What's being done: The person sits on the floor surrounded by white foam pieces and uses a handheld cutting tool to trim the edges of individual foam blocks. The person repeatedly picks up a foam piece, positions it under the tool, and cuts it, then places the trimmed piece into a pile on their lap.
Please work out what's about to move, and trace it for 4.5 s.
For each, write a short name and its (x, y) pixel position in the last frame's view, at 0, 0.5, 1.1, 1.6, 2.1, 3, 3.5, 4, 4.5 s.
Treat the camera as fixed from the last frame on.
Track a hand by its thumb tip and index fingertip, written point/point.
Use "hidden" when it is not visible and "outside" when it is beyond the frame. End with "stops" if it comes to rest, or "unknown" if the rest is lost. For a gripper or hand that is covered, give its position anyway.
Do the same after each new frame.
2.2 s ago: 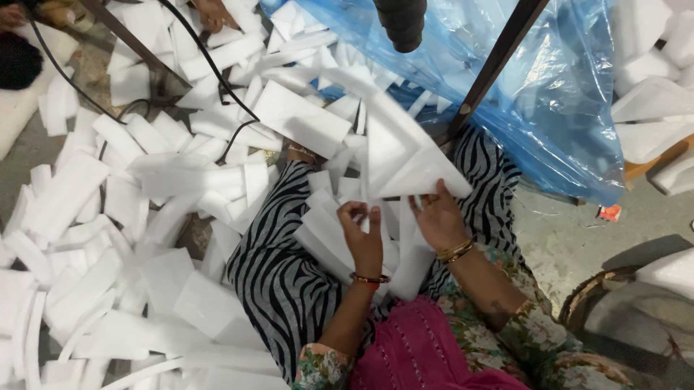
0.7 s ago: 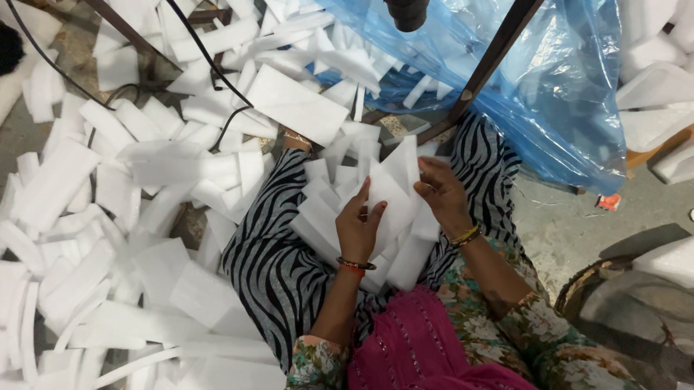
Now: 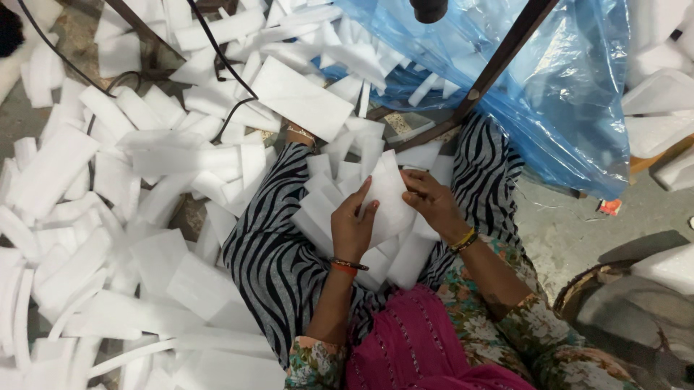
folded white foam corner piece: (388, 197) (394, 194) (400, 187) (413, 132) (388, 64) (397, 177) (383, 187) (363, 209) (366, 212)
left hand: (378, 204)/(369, 177) (380, 201)/(381, 174) (380, 200)/(390, 169) (389, 147)/(409, 111) (365, 51)/(370, 22) (386, 187)/(371, 163) (371, 202)/(363, 184) (348, 194)/(352, 202) (350, 197)/(350, 205)
right hand: (403, 197)/(400, 175) (408, 198)/(401, 177) (420, 196)/(406, 172) (482, 135)/(433, 115) (514, 35)/(421, 25) (396, 199)/(403, 151) (387, 202)/(385, 169) (372, 220)/(357, 194) (371, 222)/(360, 196)

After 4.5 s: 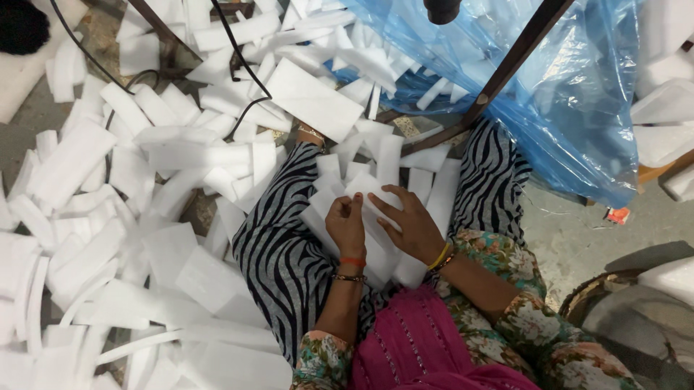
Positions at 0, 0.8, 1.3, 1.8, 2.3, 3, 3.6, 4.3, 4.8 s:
folded white foam corner piece: (374, 211) (391, 214) (391, 210) (399, 199) (421, 111) (414, 188) (404, 199) (400, 184) (376, 214)
left hand: (358, 196)/(358, 204) (379, 200)/(358, 177) (378, 195)/(361, 174) (399, 203)/(389, 176) (362, 202)/(356, 196) (408, 186)/(409, 170) (405, 200)/(368, 156) (368, 199)/(365, 187) (385, 208)/(367, 181)
right hand: (379, 221)/(370, 195) (424, 174)/(400, 177) (418, 182)/(397, 190) (405, 206)/(407, 165) (456, 99)/(455, 47) (432, 196)/(422, 157) (434, 179)/(420, 152) (423, 193)/(423, 159) (396, 211)/(392, 193)

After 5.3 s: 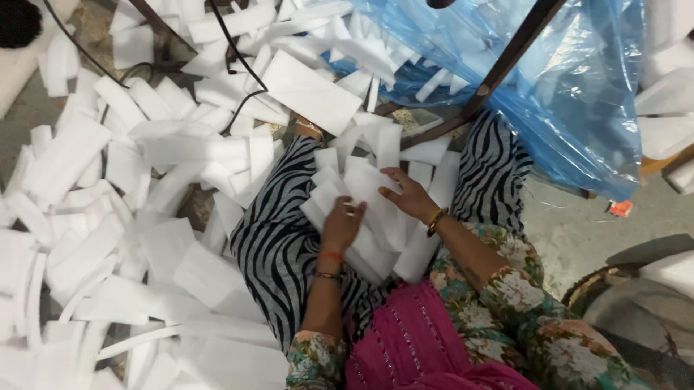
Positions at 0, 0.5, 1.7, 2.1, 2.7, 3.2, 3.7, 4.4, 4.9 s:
folded white foam corner piece: (374, 200) (380, 191) (390, 193) (391, 191) (407, 178) (419, 156) (420, 62) (423, 99) (404, 181)
left hand: (364, 205)/(349, 198) (356, 189)/(344, 167) (380, 194)/(366, 163) (372, 197)/(366, 166) (381, 184)/(385, 150) (390, 154)/(400, 118) (388, 37)/outside (406, 99)/(400, 44) (397, 175)/(383, 151)
right hand: (378, 189)/(381, 171) (413, 177)/(402, 159) (407, 188)/(404, 167) (409, 192)/(407, 172) (428, 185)/(418, 161) (446, 165)/(436, 141) (513, 36)/(442, 11) (429, 132)/(445, 66) (410, 185)/(414, 149)

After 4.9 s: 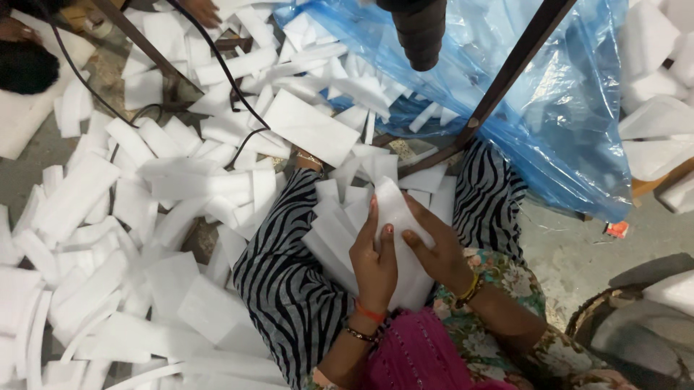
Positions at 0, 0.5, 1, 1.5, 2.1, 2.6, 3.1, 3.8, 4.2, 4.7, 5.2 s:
folded white foam corner piece: (397, 230) (375, 241) (375, 237) (387, 242) (410, 165) (425, 163) (437, 244) (431, 249) (413, 229) (438, 229) hidden
left hand: (389, 224)/(374, 199) (359, 228)/(356, 227) (358, 222)/(360, 217) (372, 218)/(367, 208) (398, 183)/(384, 152) (403, 185)/(399, 143) (421, 248)/(430, 217) (415, 247)/(418, 221) (400, 233)/(399, 210) (382, 225)/(379, 202) (348, 213)/(348, 202)
right hand: (403, 233)/(405, 196) (381, 260)/(367, 234) (383, 253)/(369, 228) (390, 240)/(389, 210) (453, 204)/(445, 177) (491, 184)/(468, 165) (492, 200)/(456, 211) (513, 189)/(486, 214) (422, 214)/(418, 190) (457, 197)/(452, 183) (564, 148)/(535, 141)

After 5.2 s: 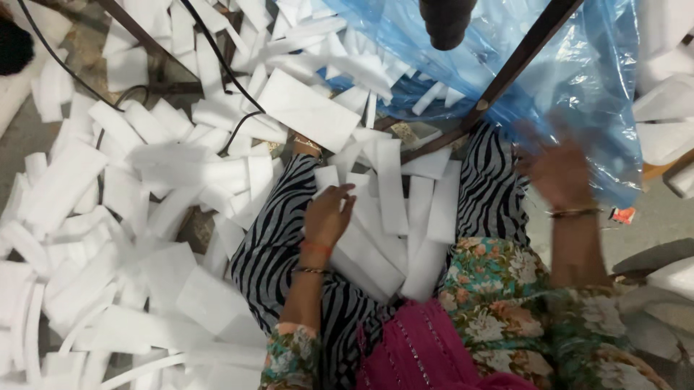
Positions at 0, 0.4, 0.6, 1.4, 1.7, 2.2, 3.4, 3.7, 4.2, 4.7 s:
curved white foam strip: (391, 185) (393, 174) (395, 177) (354, 156) (378, 168) (381, 179) (392, 224) (386, 233) stops
white foam triangle: (430, 165) (422, 168) (423, 171) (404, 173) (401, 210) (410, 226) (424, 192) (414, 204) stops
left hand: (355, 199)/(354, 187) (409, 213)/(384, 180) (410, 226)/(391, 180) (354, 172)/(357, 165) (376, 191)/(371, 169) (375, 193)/(373, 173) (385, 200)/(396, 201) (375, 199)/(373, 171) stops
right hand: (582, 132)/(551, 125) (421, 180)/(420, 155) (424, 185)/(428, 151) (406, 177)/(419, 157) (408, 228)/(410, 187) (428, 235)/(423, 207) (438, 215)/(441, 175) (428, 226)/(428, 188) (428, 229)/(429, 192) (429, 230)/(430, 195)

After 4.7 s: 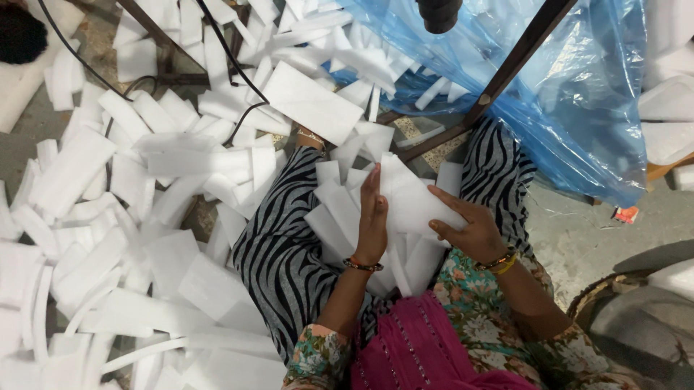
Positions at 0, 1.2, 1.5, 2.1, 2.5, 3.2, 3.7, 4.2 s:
curved white foam strip: (390, 225) (403, 193) (405, 132) (420, 119) (397, 181) (302, 198) (338, 201) (385, 179)
white foam triangle: (416, 200) (436, 149) (437, 80) (462, 55) (431, 157) (321, 205) (351, 203) (369, 144)
left hand: (382, 196)/(379, 167) (354, 142)/(390, 103) (330, 65)/(393, 16) (335, 33)/outside (394, 175)/(380, 114) (294, 196)/(316, 178) (314, 191)/(332, 177) (343, 178)/(319, 166)
right hand: (431, 225)/(432, 189) (442, 166)/(451, 134) (449, 98)/(455, 58) (475, 68)/(480, 20) (445, 181)/(451, 134) (401, 148)/(398, 140) (375, 153)/(377, 148) (399, 193)/(410, 175)

